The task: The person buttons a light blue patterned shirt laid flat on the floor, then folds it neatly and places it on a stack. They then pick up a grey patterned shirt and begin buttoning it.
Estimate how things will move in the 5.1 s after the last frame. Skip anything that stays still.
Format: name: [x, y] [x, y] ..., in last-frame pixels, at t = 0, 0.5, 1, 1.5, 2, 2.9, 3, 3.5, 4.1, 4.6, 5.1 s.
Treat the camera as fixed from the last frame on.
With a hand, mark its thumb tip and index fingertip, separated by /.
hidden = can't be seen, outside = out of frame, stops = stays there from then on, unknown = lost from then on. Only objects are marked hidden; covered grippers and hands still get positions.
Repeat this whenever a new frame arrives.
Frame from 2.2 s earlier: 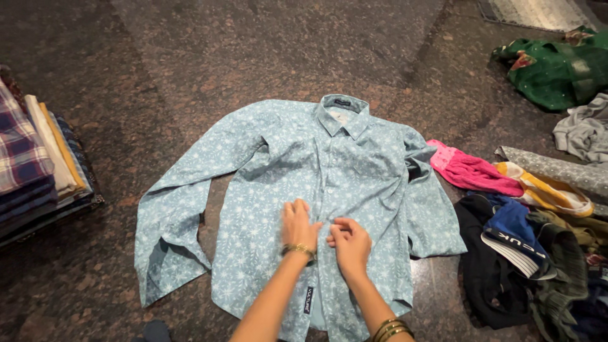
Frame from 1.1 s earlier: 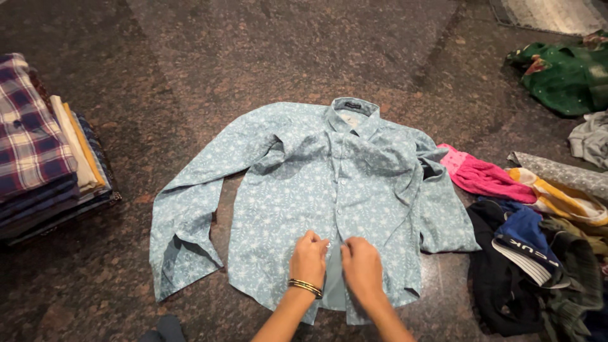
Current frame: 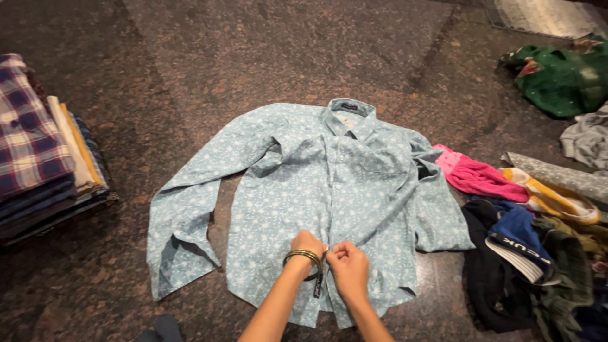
light blue floral shirt: [326, 202] [329, 203] [329, 204] [329, 204] [328, 202] [329, 203] [329, 202] [328, 210] [333, 209] [342, 236] [338, 270]
left hand: [326, 246]/[317, 246] [326, 246]/[325, 249] [323, 248]/[326, 249] [323, 250]/[326, 249] [320, 248]/[323, 249] [322, 245]/[324, 245] [322, 244]/[325, 244] [326, 244]/[310, 239] [247, 204]/[248, 178] [295, 206]/[296, 189] [268, 238]/[261, 229]
right hand: [333, 252]/[336, 252] [328, 255]/[332, 257] [334, 252]/[333, 251] [335, 250]/[332, 251] [329, 251]/[329, 250] [328, 253]/[332, 250] [327, 253]/[331, 250] [346, 246]/[349, 244] [422, 233]/[422, 222] [395, 213]/[398, 194] [404, 265]/[413, 264]

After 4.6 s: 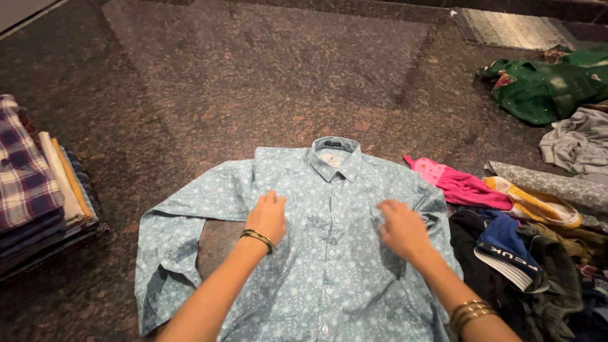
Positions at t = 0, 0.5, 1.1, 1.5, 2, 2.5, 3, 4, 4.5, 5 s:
light blue floral shirt: [330, 255] [327, 290] [321, 290] [323, 287] [327, 278] [331, 279] [350, 233] hidden [437, 63] outside
left hand: [281, 226]/[282, 208] [255, 260]/[248, 251] [284, 256]/[275, 210] [260, 204]/[256, 186] [266, 208]/[256, 188] [269, 201]/[259, 191] [254, 111]/[251, 109] unknown
right hand: [381, 228]/[383, 209] [392, 281]/[402, 279] [410, 228]/[417, 215] [409, 220]/[417, 215] [416, 209]/[412, 220] [409, 224]/[419, 220] [475, 147]/[479, 138] unknown

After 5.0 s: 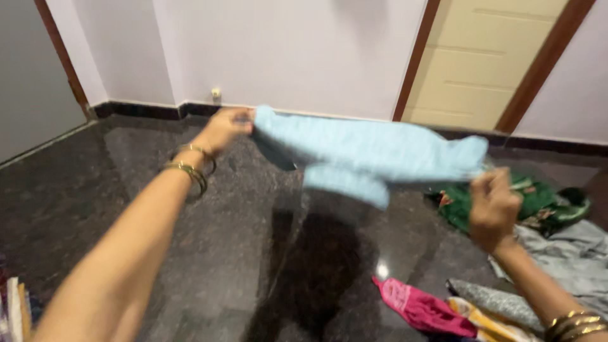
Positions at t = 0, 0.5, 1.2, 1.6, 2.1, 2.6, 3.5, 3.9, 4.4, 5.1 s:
light blue floral shirt: [361, 147] [296, 222] [196, 286] [188, 285] [247, 303] [255, 282] [261, 281] [274, 284] [274, 284] [268, 283]
left hand: [252, 128]/[254, 120] [206, 242]/[213, 241] [200, 272]/[193, 255] [229, 294]/[219, 275] [290, 318]/[285, 292] [224, 266]/[209, 249] [222, 268]/[209, 238] [226, 267]/[216, 240] outside outside
right hand: [479, 178]/[480, 183] [330, 292]/[338, 287] [292, 271]/[305, 266] [292, 274]/[302, 271] [364, 305]/[372, 292] [304, 255]/[310, 239] [287, 172]/[292, 165] [268, 320]/[261, 297] [354, 335]/[367, 311] outside

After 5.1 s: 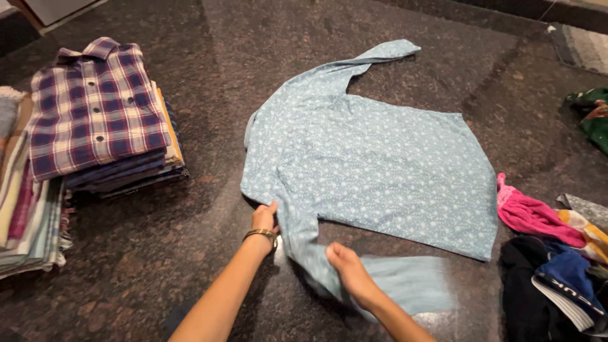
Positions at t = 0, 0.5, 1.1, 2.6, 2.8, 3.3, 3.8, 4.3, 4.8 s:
left hand: [274, 202]/[275, 210] [250, 219]/[239, 194] [240, 218]/[264, 206] [317, 219]/[321, 184] [329, 166]/[326, 148] [326, 165]/[321, 149] [320, 123]/[316, 104] [345, 123]/[347, 107] [357, 127]/[354, 105]
right hand: [322, 247]/[321, 259] [416, 229]/[420, 231] [470, 267]/[464, 253] [471, 220]/[490, 205] [381, 188]/[393, 176] [450, 158]/[473, 151] [438, 126]/[453, 117] [371, 119]/[380, 102] [410, 138]/[419, 118]

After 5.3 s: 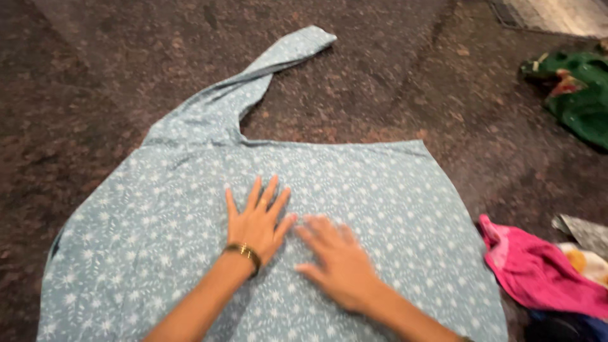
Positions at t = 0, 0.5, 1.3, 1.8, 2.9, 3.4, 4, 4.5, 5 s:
left hand: [288, 218]/[281, 188] [324, 292]/[318, 252] outside/[355, 320] outside/[346, 326] outside outside/[177, 295] [229, 286]/[220, 246] [241, 254]/[230, 216] [253, 195]/[249, 161]
right hand: [311, 268]/[314, 232] [382, 276]/[383, 250] outside/[429, 311] [428, 328]/[424, 293] outside/[481, 322] outside/[214, 325] [399, 238]/[450, 228] [418, 221]/[440, 200] [287, 198]/[287, 169]

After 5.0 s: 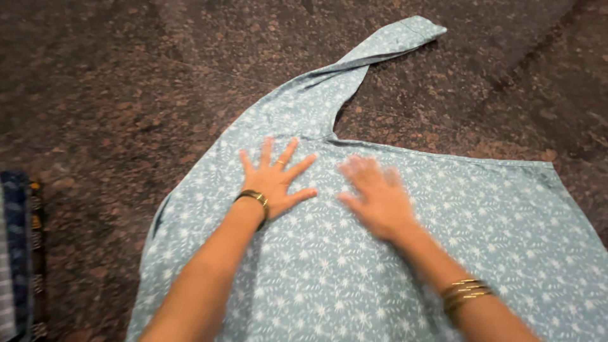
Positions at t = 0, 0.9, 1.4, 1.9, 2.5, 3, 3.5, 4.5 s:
light blue floral shirt: [361, 266] [361, 266] [361, 266] [361, 266] [361, 266] [359, 287] [364, 289] [371, 317]
left hand: [313, 193]/[312, 157] [271, 318]/[265, 265] outside outside outside outside outside outside
right hand: [347, 202]/[349, 171] [490, 327]/[526, 300] outside/[348, 332] outside outside outside outside outside

